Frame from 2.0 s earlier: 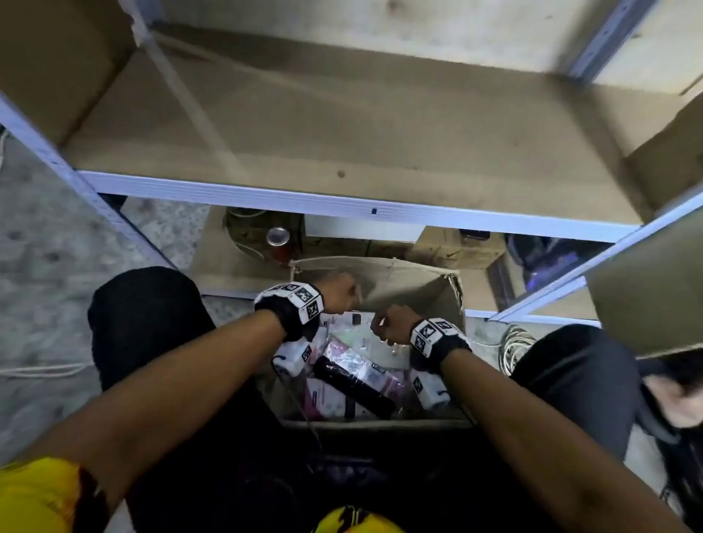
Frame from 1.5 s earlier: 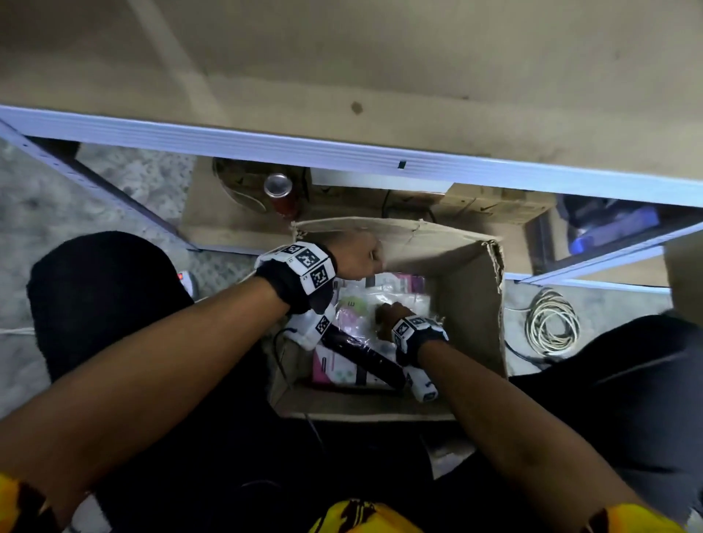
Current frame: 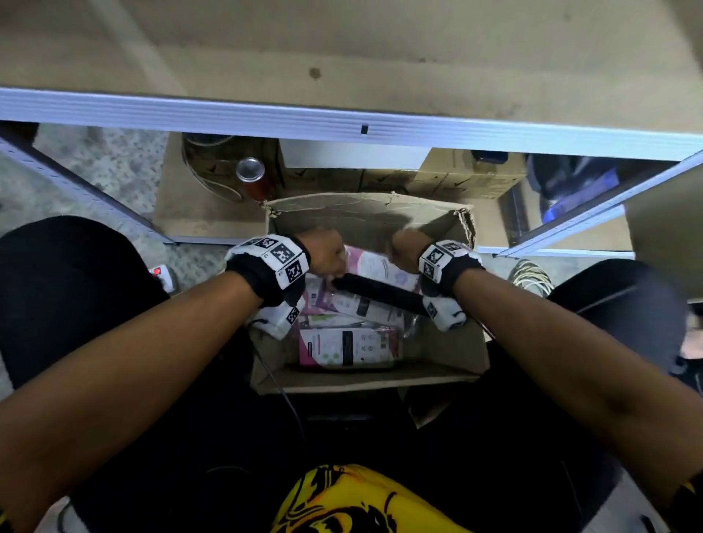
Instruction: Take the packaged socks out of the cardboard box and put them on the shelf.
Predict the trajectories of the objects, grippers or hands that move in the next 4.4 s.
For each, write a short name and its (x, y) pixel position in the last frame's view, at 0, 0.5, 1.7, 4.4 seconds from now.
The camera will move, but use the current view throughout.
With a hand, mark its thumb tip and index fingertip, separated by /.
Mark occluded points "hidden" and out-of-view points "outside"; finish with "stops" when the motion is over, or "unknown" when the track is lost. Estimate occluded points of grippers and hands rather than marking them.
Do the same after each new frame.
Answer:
black socks in pink packaging: (376, 284) (386, 251) (390, 238) outside
white and pink sock packs: (357, 308) (373, 300) (371, 299) outside
left hand: (345, 266)/(335, 273) (353, 327)/(350, 317) (346, 337)/(349, 335) outside
right hand: (392, 253)/(397, 257) (402, 224)/(398, 230) (407, 214)/(399, 224) outside

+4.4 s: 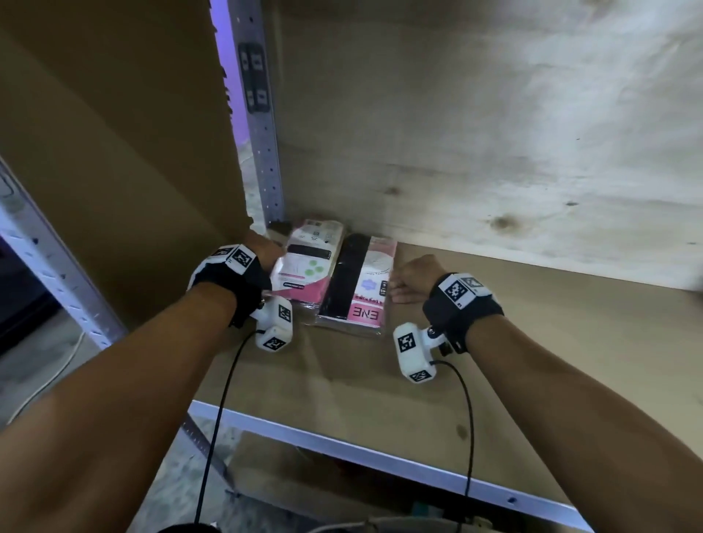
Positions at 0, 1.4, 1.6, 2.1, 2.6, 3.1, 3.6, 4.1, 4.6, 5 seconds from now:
left hand: (282, 253)/(268, 246) outside outside outside outside outside outside outside outside outside
right hand: (391, 277)/(391, 284) outside outside outside outside outside outside outside outside outside

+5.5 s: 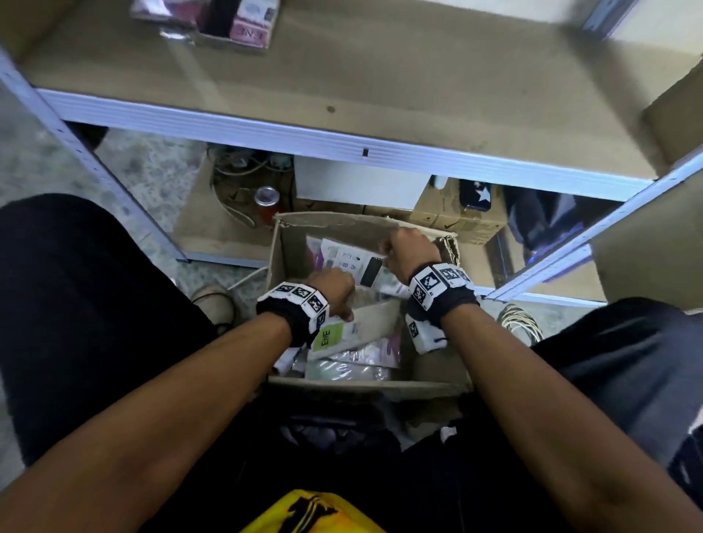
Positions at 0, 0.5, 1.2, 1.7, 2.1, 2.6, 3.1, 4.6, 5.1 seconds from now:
white and magenta sock packs: (360, 267) (416, 218) (508, 33) outside outside outside outside outside outside
green-label and teal sock packs: (354, 329) (360, 262) (348, 4) outside outside outside outside stops
left hand: (351, 319)/(342, 304) (364, 234)/(349, 212) outside outside outside outside outside (344, 258)/(336, 278) (334, 285)/(331, 295)
right hand: (388, 254)/(387, 248) (446, 198)/(438, 189) (517, 56)/(530, 51) outside outside outside outside/(270, 7) (396, 258)/(382, 269) (382, 281)/(373, 290)

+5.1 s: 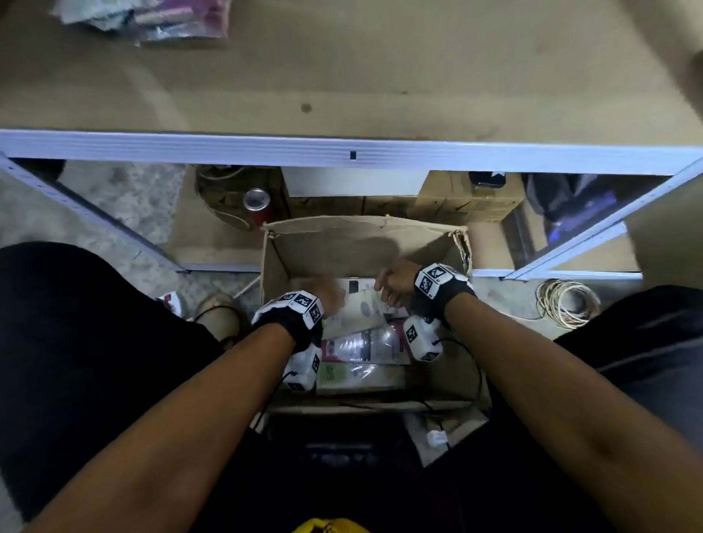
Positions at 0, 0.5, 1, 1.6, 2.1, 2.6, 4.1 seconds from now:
cream sock packs with green label: (351, 315) (351, 315) (349, 324) (362, 344) (361, 352) (362, 358) (389, 308)
left hand: (338, 292)/(336, 302) (332, 299)/(323, 307) (328, 307)/(321, 315) (336, 307)/(327, 312) (327, 298)/(320, 311) (324, 290)/(316, 300) (343, 319)/(347, 324)
right hand: (389, 282)/(381, 293) (359, 290)/(359, 283) (366, 313)/(356, 283) (391, 326)/(380, 302) (382, 343)/(366, 317) (380, 352)/(356, 322) (401, 311)/(403, 295)

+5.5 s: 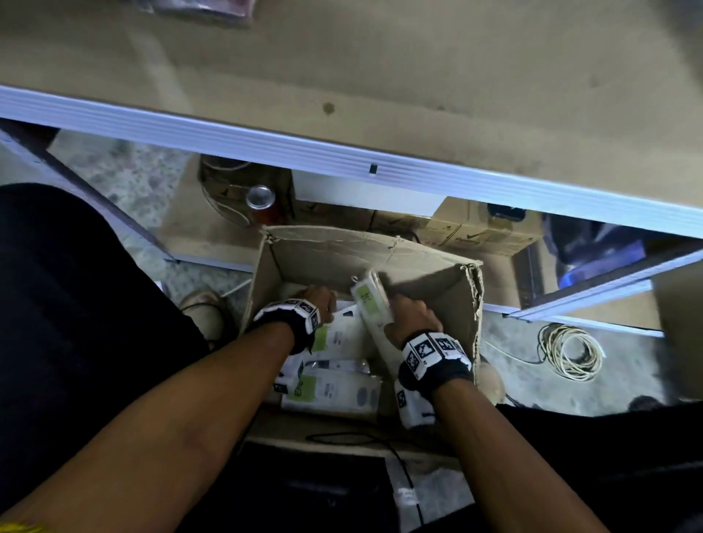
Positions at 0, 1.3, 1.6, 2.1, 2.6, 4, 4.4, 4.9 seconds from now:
cream sock packs with green label: (380, 322) (437, 309) (472, 287) (549, 192) (507, 89) outside outside outside
cream and pink sock packs with green label: (338, 335) (351, 334) (338, 299) (334, 172) (326, 13) outside outside outside
left hand: (330, 316)/(331, 315) (324, 299)/(336, 283) (303, 262)/(317, 238) (280, 95)/(277, 84) outside/(231, 0) outside outside outside
right hand: (388, 323)/(393, 305) (485, 276)/(467, 263) (535, 256)/(516, 237) (612, 188)/(628, 167) (560, 95)/(589, 87) outside outside outside

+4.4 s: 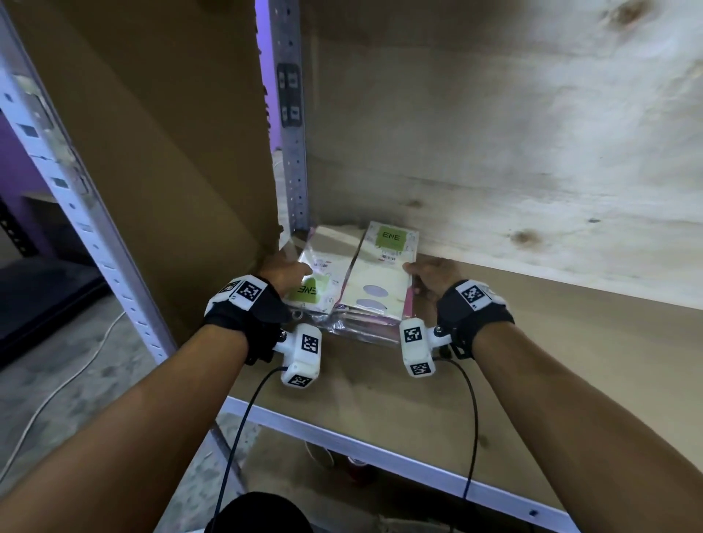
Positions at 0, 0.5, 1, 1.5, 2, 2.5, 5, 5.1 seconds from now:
left hand: (309, 271)/(305, 271) (313, 266)/(298, 261) (468, 446)/(472, 464) outside outside outside unknown
right hand: (406, 268)/(408, 278) (461, 312)/(460, 313) (621, 523)/(614, 519) outside outside outside outside outside

